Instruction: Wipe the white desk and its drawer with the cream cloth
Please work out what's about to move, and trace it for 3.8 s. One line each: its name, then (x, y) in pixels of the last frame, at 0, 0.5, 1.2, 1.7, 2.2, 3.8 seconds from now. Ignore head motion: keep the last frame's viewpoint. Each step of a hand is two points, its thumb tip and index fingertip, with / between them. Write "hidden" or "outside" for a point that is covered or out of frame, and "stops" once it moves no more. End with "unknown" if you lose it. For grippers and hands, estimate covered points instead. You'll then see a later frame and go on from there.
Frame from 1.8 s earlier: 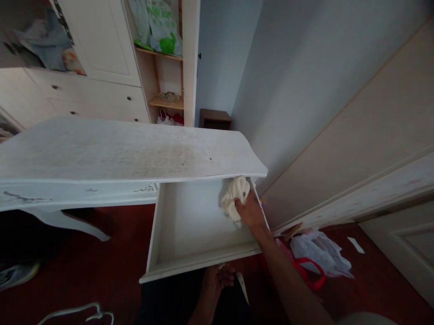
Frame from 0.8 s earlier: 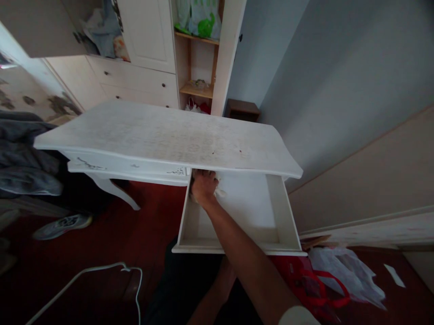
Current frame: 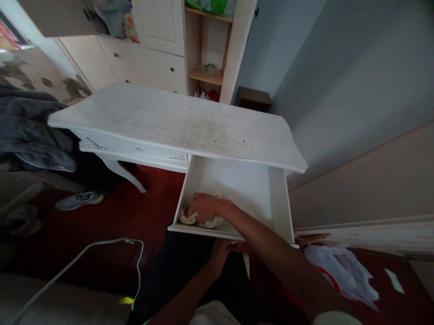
cream cloth: (190, 215) (233, 223) (254, 200) (251, 177) hidden (187, 220)
white desk drawer: (235, 199) (233, 200) (226, 201) (224, 201) (226, 203) (236, 196)
left hand: (235, 238)/(237, 237) (235, 239)/(236, 242) (232, 240)/(234, 243) (233, 240)/(235, 242) (234, 239)/(236, 241) (226, 230)/(228, 235)
right hand: (197, 218)/(193, 221) (238, 225)/(232, 229) (262, 199)/(257, 191) (261, 171)/(258, 168) unknown

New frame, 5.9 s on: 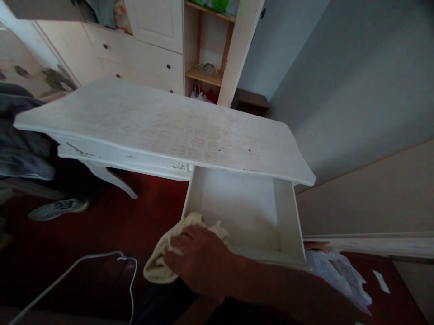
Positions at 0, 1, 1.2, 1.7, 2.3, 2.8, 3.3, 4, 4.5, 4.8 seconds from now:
cream cloth: (168, 250) (215, 188) (220, 182) (201, 194) (204, 240) (271, 246) (260, 187) (265, 219) (234, 199) (264, 129)

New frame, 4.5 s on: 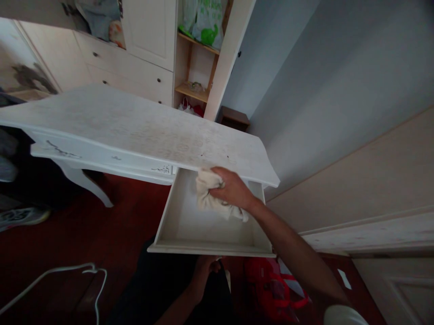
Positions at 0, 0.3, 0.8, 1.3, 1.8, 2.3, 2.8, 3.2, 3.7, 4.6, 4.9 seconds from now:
cream cloth: (212, 195) (236, 139) (236, 152) (242, 154) (242, 154) (242, 154) (242, 154) (242, 154) (242, 154) (251, 165) (257, 194)
white desk drawer: (214, 221) (214, 215) (213, 216) (214, 213) (220, 212) (221, 202) (218, 184) (220, 181) (218, 176) stops
left hand: (218, 254)/(221, 256) (221, 253)/(220, 257) (214, 253)/(222, 255) (214, 253)/(223, 256) (214, 248)/(230, 258) (216, 226)/(232, 235) (214, 185)/(226, 190) (217, 178)/(225, 180) (204, 170)/(206, 172) (166, 130)/(167, 129) (169, 132)/(169, 132)
right hand: (212, 189)/(206, 176) (238, 144)/(232, 131) (242, 149)/(242, 141) (268, 158)/(262, 164) (263, 161)/(261, 166) (262, 164)/(260, 165) (262, 167)/(259, 164) (262, 166)/(259, 164) (264, 160)/(263, 161) (246, 171)/(254, 159) (249, 194)/(255, 187)

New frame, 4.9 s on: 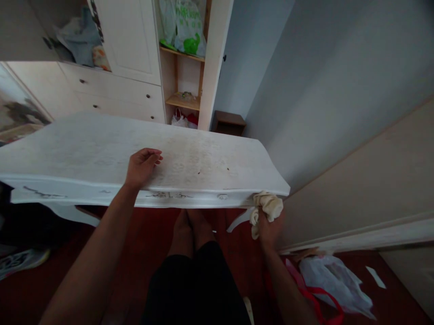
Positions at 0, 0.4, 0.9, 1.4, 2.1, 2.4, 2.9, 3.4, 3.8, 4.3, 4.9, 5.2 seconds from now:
cream cloth: (267, 208) (228, 203) (173, 207) (210, 215) (264, 206) (218, 208) (170, 215) (233, 163) (234, 162) (236, 163) (241, 166) (241, 166)
right hand: (259, 210)/(264, 200) (220, 203)/(242, 200) (171, 212)/(178, 197) (215, 215)/(210, 203) (264, 209)/(267, 195) (218, 210)/(226, 194) (172, 219)/(173, 196) (239, 168)/(235, 153) (239, 169)/(238, 154) (243, 169)/(246, 149) (248, 195)/(246, 208) (226, 193)/(220, 200)

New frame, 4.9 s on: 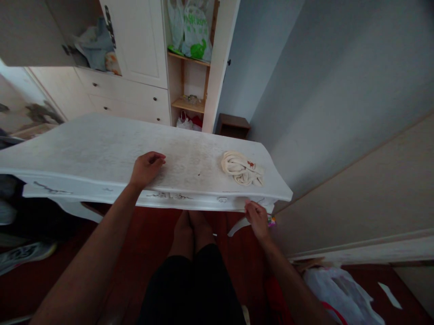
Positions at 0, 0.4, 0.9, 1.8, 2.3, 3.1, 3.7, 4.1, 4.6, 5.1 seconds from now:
cream cloth: (241, 169) (241, 169) (241, 169) (241, 169) (241, 169) (241, 169) (246, 190) (203, 217) (207, 200) (193, 205)
white desk drawer: (220, 200) (221, 202) (224, 203) (224, 235) (225, 246) (223, 246) (226, 247) (233, 253) (234, 254) (235, 250)
left hand: (163, 161)/(165, 159) (163, 160)/(165, 159) (162, 160)/(164, 159) (163, 161)/(165, 159) (163, 161)/(165, 160) (231, 149)/(225, 142) (241, 200)/(239, 182) (201, 218)/(205, 208) (206, 202)/(199, 194) (214, 194)/(211, 188)
right hand: (248, 199)/(246, 211) (225, 196)/(220, 202) (226, 201)/(224, 209) (233, 269)/(224, 276) (232, 290)/(221, 294) (227, 287)/(220, 297) (229, 291)/(221, 300) stops

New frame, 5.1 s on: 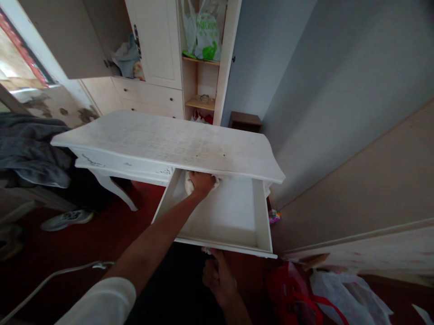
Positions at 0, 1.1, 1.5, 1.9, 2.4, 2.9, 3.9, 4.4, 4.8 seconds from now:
cream cloth: (193, 183) (238, 214) (206, 216) (201, 201) (205, 177) (222, 193) (221, 186) (242, 192) (258, 233)
white desk drawer: (218, 214) (207, 210) (215, 214) (217, 216) (220, 216) (220, 215) (217, 215) (214, 211) (212, 210)
left hand: (211, 175)/(209, 170) (247, 240)/(247, 239) (198, 230)/(207, 213) (190, 204)/(196, 197) (200, 177)/(200, 174) (216, 193)/(220, 190) (237, 181)/(235, 175) (251, 205)/(254, 197) (250, 244)/(257, 242)
right hand: (212, 248)/(204, 254) (210, 249)/(215, 263) (211, 250)/(216, 265) (210, 252)/(217, 267) (209, 250)/(213, 265) (213, 250)/(210, 260) (215, 256)/(221, 277) (216, 254)/(213, 265) (216, 254)/(217, 268)

